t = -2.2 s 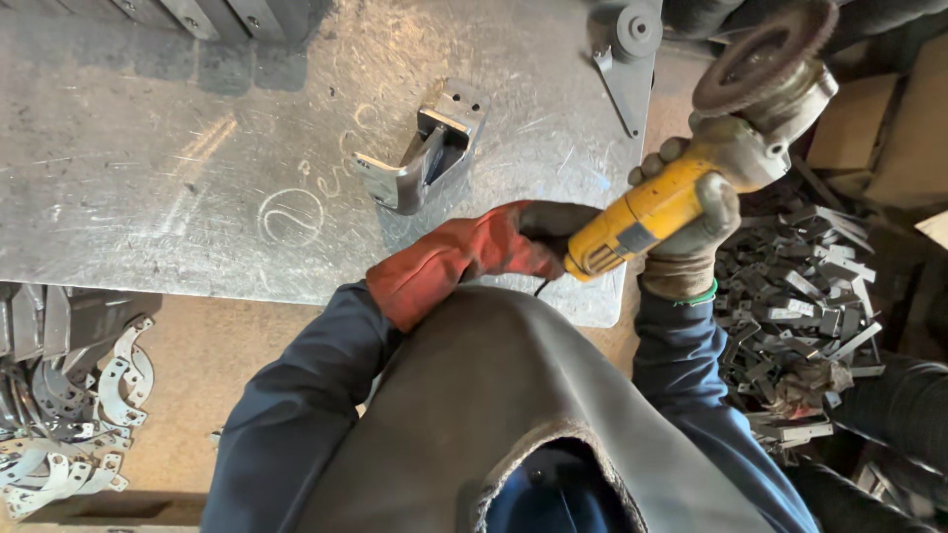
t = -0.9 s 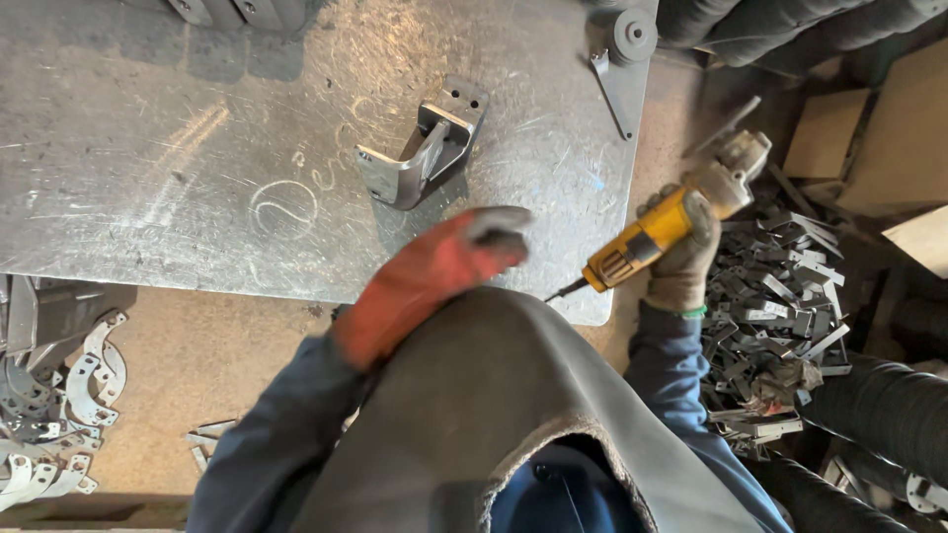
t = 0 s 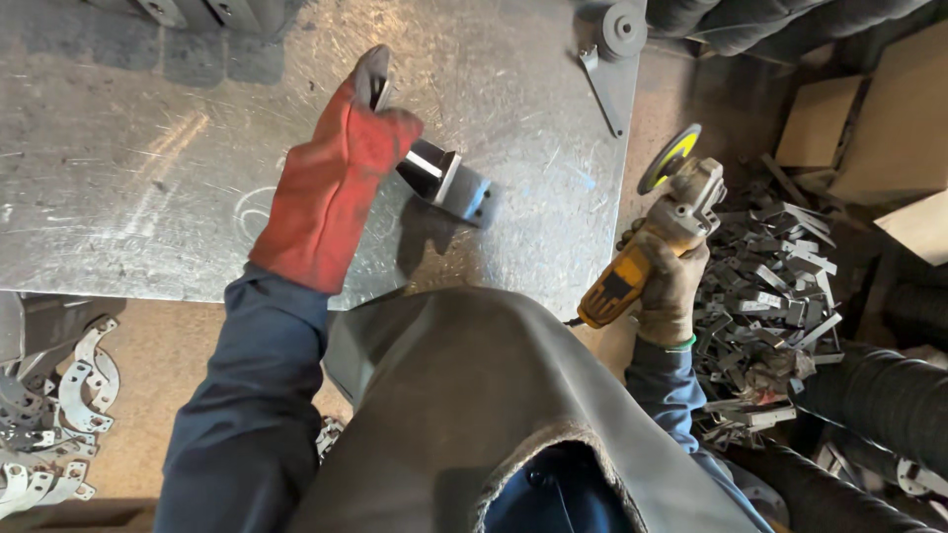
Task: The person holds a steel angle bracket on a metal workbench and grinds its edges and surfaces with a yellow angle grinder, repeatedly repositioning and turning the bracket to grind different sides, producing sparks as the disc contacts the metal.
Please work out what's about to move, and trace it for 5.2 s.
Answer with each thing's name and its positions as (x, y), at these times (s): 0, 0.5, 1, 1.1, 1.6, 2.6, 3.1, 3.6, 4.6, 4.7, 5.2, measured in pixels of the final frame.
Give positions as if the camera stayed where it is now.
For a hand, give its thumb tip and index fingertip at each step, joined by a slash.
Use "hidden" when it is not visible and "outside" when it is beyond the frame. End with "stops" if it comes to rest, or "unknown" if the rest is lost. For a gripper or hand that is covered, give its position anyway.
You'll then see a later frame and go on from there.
yellow angle grinder: (659, 237) (653, 233) (644, 224) (647, 227) (654, 242) (618, 224) (599, 235) (534, 227) (528, 231) (525, 238) (530, 268)
steel angle bracket: (422, 163) (374, 181) (368, 202) (373, 205) (386, 209) (414, 225) (412, 219) (407, 222) stops
left hand: (364, 111)/(385, 48) (322, 157)/(312, 107) (320, 237)/(333, 213) (324, 247)/(313, 233) (332, 203)/(316, 206) (372, 232)/(323, 184) (372, 240)/(321, 195) (364, 231)/(322, 185) (358, 233)/(319, 186) (363, 233)/(322, 186) (356, 229)/(318, 186)
right hand: (652, 239)/(662, 213) (634, 234)/(656, 204) (627, 229)/(642, 191) (631, 232)/(648, 193) (637, 240)/(656, 213) (597, 234)/(610, 194) (574, 252)/(592, 211) (493, 238)/(522, 181) (484, 237)/(537, 177) (486, 250)/(536, 191) (508, 295)/(529, 245)

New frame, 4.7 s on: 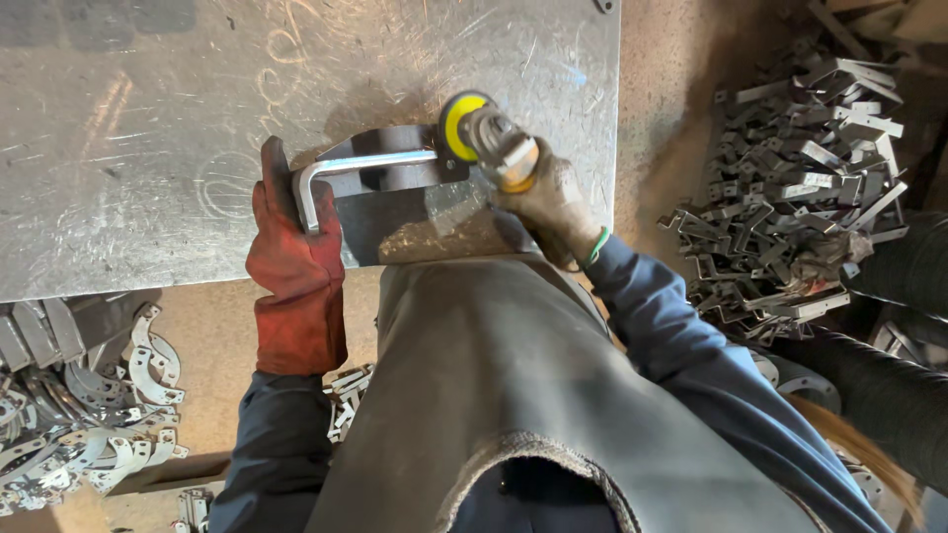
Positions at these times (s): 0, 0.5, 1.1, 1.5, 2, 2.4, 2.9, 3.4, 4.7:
yellow angle grinder: (511, 163) (524, 195) (520, 196) (530, 170) (525, 218) (489, 209) (538, 202) (486, 145) (540, 174)
left hand: (329, 189)/(267, 144) (322, 186)/(264, 145) (325, 184)/(266, 150) (325, 186)/(265, 144) (327, 188)/(266, 147) (330, 180)/(267, 145) (335, 180)/(271, 141) (330, 180)/(266, 122) (335, 187)/(259, 158)
right hand: (469, 184)/(518, 104) (503, 228)/(521, 169) (502, 233)/(517, 172) (495, 195)/(511, 138) (513, 255)/(526, 191) (488, 251)/(490, 178) (514, 238)/(525, 176) (463, 175)/(479, 92) (513, 209)/(507, 157)

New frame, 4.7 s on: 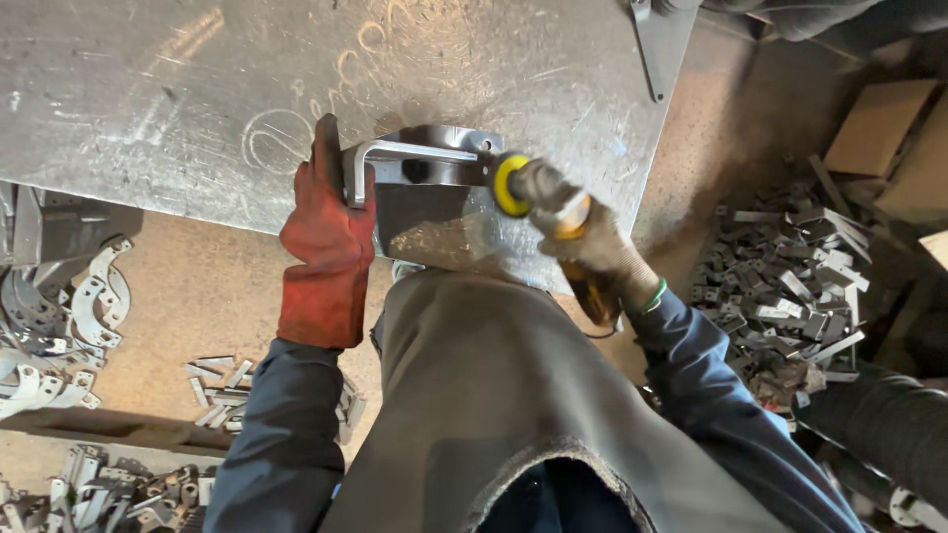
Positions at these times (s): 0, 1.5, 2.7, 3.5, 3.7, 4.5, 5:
yellow angle grinder: (563, 216) (522, 218) (580, 266) (557, 236) (563, 242) (541, 236) (546, 242)
steel angle bracket: (421, 158) (420, 158) (465, 149) (571, 168) (559, 154) (470, 118) (428, 148)
left hand: (379, 168)/(321, 117) (375, 162)/(323, 107) (407, 120)/(411, 96) (455, 127)/(528, 73) (455, 133)/(511, 64) (390, 122)/(398, 73) (369, 135)/(359, 77)
right hand: (531, 240)/(536, 192) (498, 253)/(517, 175) (543, 293)/(588, 249) (531, 265)/(563, 218) (530, 257)/(554, 217) (520, 246)/(522, 219) (516, 266)/(542, 224)

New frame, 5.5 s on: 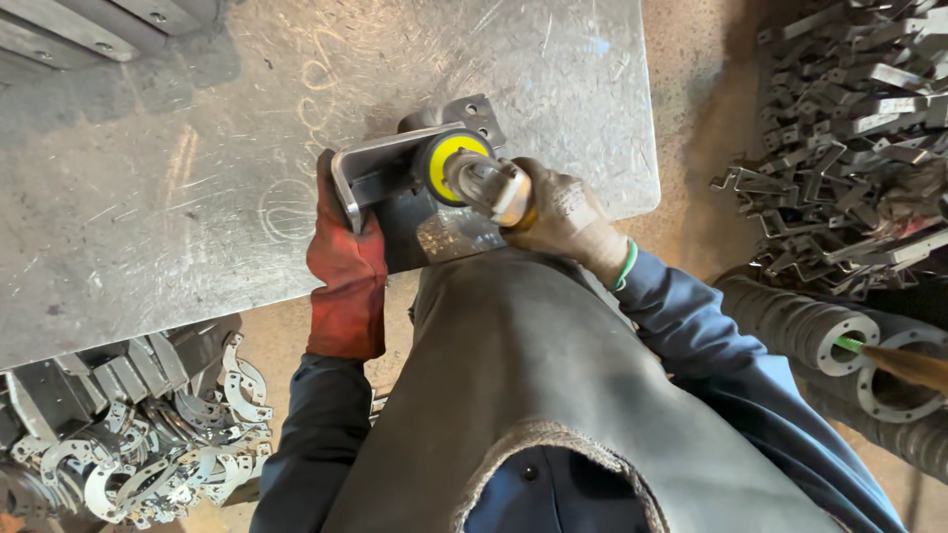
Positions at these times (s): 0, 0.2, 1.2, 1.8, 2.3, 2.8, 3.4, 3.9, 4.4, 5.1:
yellow angle grinder: (504, 195) (525, 192) (623, 156) (541, 142) (557, 171) (604, 180) (659, 151) (646, 164) (626, 172) (606, 195)
steel angle bracket: (400, 157) (401, 157) (412, 172) (404, 180) (399, 178) (401, 171) (399, 165) (397, 170) (460, 175) (452, 172)
left hand: (367, 195)/(319, 148) (360, 177)/(325, 126) (355, 172)/(303, 128) (332, 136)/(304, 88) (335, 138)/(305, 92) (337, 154)/(284, 114) (330, 186)/(306, 176) (331, 138)/(331, 134) (422, 144)/(420, 148) (413, 129)/(398, 135)
right hand: (505, 225)/(514, 161) (522, 223)/(530, 161) (599, 191)/(605, 155) (523, 185)/(500, 157) (545, 212)/(519, 165) (588, 214)/(580, 182) (642, 176)/(641, 142) (622, 186)/(625, 146) (611, 214)/(601, 176) (593, 236)/(601, 178)

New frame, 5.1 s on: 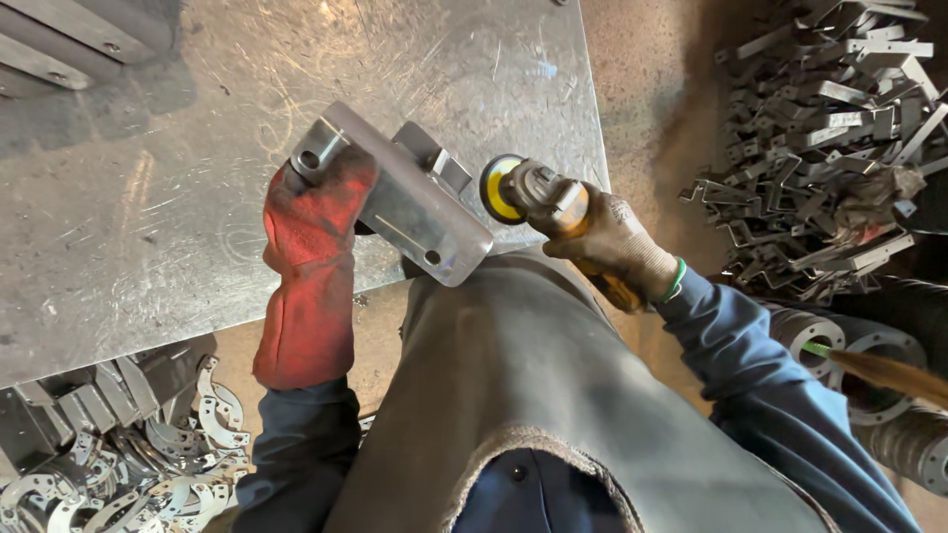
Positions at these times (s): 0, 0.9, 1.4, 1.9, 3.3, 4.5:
yellow angle grinder: (560, 210) (545, 203) (514, 216) (515, 200) (554, 173) (477, 161)
steel angle bracket: (403, 192) (366, 216) (362, 244) (348, 248) (365, 226) (382, 212)
left hand: (361, 152)/(349, 158) (294, 208)/(287, 186) (294, 261)/(268, 230) (278, 236)/(277, 236) (311, 207)/(342, 186) (312, 270)/(303, 163)
right hand: (548, 251)/(555, 195) (527, 237)/(531, 188) (510, 262)/(507, 200) (500, 233)/(499, 196) (530, 215)/(549, 143) (468, 187)/(491, 121)

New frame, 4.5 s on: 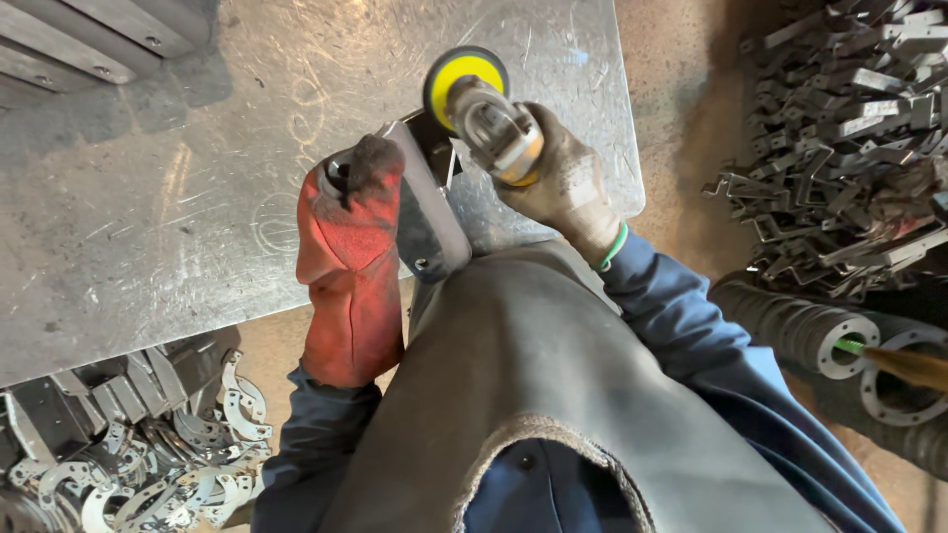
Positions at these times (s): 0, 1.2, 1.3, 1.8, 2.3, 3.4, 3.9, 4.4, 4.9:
yellow angle grinder: (508, 148) (506, 160) (500, 160) (530, 170) (535, 171) (495, 153) (492, 138) (461, 147) (507, 121)
steel angle bracket: (424, 192) (397, 156) (398, 156) (401, 154) (396, 155) (352, 177) (331, 197) (322, 210) (339, 227)
left hand: (359, 247)/(344, 145) (320, 121)/(289, 84) (320, 110)/(292, 78) (316, 110)/(303, 94) (308, 98)/(310, 96) (308, 213)/(290, 187) (222, 194)/(257, 178) (197, 210)/(232, 183) (219, 218)/(263, 198)
right hand: (499, 174)/(522, 107) (497, 199)/(523, 116) (493, 197)/(517, 114) (512, 209)/(545, 134) (522, 215)/(543, 146) (485, 194)/(494, 122) (457, 160)/(483, 109) (444, 192)/(433, 128) (479, 155)/(474, 109)

